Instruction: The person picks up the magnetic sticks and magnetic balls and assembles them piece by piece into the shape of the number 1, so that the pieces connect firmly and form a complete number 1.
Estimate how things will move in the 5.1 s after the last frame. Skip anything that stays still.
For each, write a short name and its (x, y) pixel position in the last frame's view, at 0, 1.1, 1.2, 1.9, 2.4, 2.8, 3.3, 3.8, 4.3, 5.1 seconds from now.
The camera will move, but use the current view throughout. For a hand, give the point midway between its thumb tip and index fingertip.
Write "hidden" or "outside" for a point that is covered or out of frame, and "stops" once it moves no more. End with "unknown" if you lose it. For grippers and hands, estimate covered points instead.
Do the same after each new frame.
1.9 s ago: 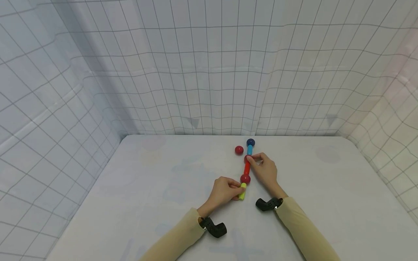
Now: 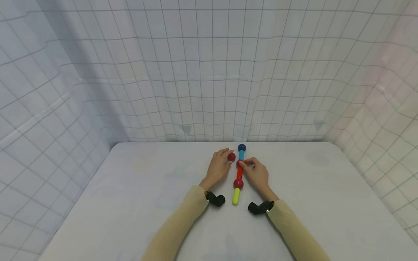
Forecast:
red magnetic ball: (231, 157) (223, 162) (222, 163) (215, 171) (212, 181) stops
left hand: (225, 156) (221, 162) (220, 163) (213, 171) (210, 182) stops
right hand: (235, 162) (235, 162) (235, 162) (235, 161) (235, 161) (235, 162) (239, 163) (238, 178) (233, 191) (231, 196)

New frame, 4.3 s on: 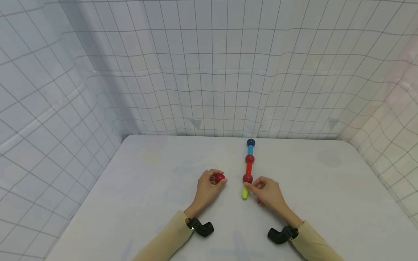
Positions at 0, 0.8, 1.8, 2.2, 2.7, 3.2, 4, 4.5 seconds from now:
red magnetic ball: (219, 178) (219, 178) (224, 181) (228, 185) (230, 186) (233, 189) (237, 193) (238, 195)
left hand: (218, 177) (218, 177) (221, 180) (224, 184) (226, 185) (229, 188) (233, 192) (234, 195)

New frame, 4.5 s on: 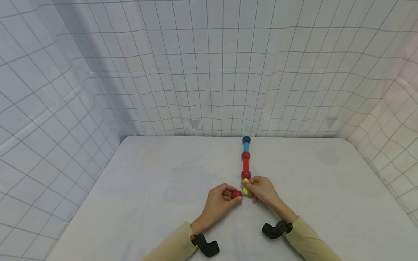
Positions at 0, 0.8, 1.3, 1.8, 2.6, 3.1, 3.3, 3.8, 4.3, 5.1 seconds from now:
red magnetic ball: (237, 195) (241, 197) (242, 197) stops
left hand: (233, 194) (237, 198) stops

